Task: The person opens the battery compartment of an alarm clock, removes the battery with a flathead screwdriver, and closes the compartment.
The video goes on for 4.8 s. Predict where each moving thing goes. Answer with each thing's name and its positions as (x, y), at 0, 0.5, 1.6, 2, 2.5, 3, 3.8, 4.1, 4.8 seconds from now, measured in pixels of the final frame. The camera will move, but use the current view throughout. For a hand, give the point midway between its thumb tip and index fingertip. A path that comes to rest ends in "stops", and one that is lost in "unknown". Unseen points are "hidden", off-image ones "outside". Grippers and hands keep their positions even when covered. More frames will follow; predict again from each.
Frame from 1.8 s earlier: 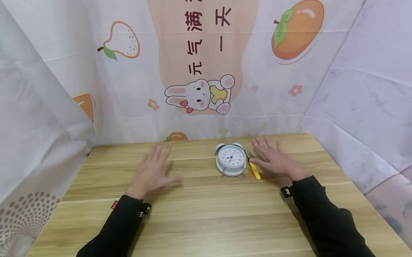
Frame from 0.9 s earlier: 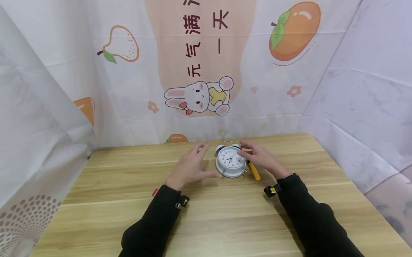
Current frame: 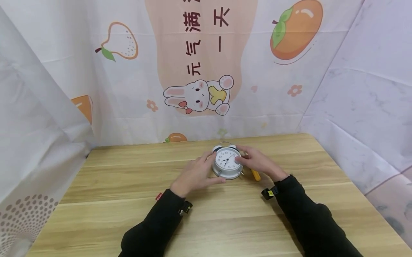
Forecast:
white twin-bell alarm clock: (227, 162) (224, 163) (215, 170) (212, 173) stops
left hand: (225, 167) (220, 170) (212, 173) (210, 176) (208, 176) unknown
right hand: (239, 153) (235, 155) (226, 167) (226, 175) stops

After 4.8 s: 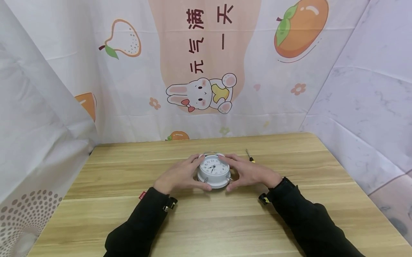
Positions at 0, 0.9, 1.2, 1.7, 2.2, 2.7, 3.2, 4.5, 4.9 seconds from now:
white twin-bell alarm clock: (214, 171) (214, 170) (214, 170) (213, 169) (213, 168) (213, 166) (214, 162) stops
left hand: (212, 171) (212, 172) (209, 171) (207, 169) (207, 167) (207, 166) (210, 164) stops
right hand: (226, 174) (226, 173) (226, 172) (225, 171) (225, 170) (226, 168) (227, 161) stops

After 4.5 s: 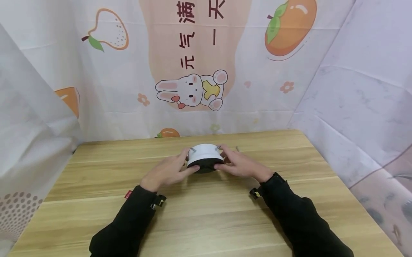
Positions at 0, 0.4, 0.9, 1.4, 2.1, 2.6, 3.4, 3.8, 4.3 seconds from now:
white twin-bell alarm clock: (205, 158) (205, 158) (205, 158) (204, 160) (203, 168) (203, 170) stops

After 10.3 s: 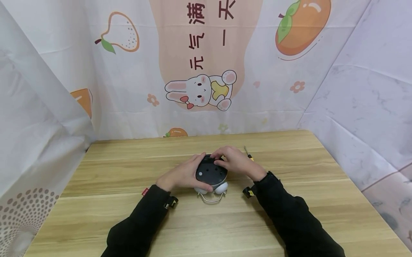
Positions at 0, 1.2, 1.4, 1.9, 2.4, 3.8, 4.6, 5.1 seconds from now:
small black battery cover: (210, 159) (230, 151) (231, 154) stops
right hand: (215, 161) (238, 153) (239, 155) (239, 157) (239, 157) (255, 155) (255, 158) (254, 160)

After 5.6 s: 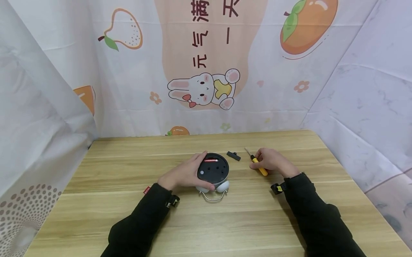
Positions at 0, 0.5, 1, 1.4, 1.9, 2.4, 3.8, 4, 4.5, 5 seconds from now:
yellow-handled flathead screwdriver: (256, 162) (255, 162) (253, 156) (247, 147) (236, 136) (236, 139) (234, 152) stops
right hand: (258, 164) (257, 164) (256, 157) (249, 148) (236, 137) (235, 141) (232, 156) stops

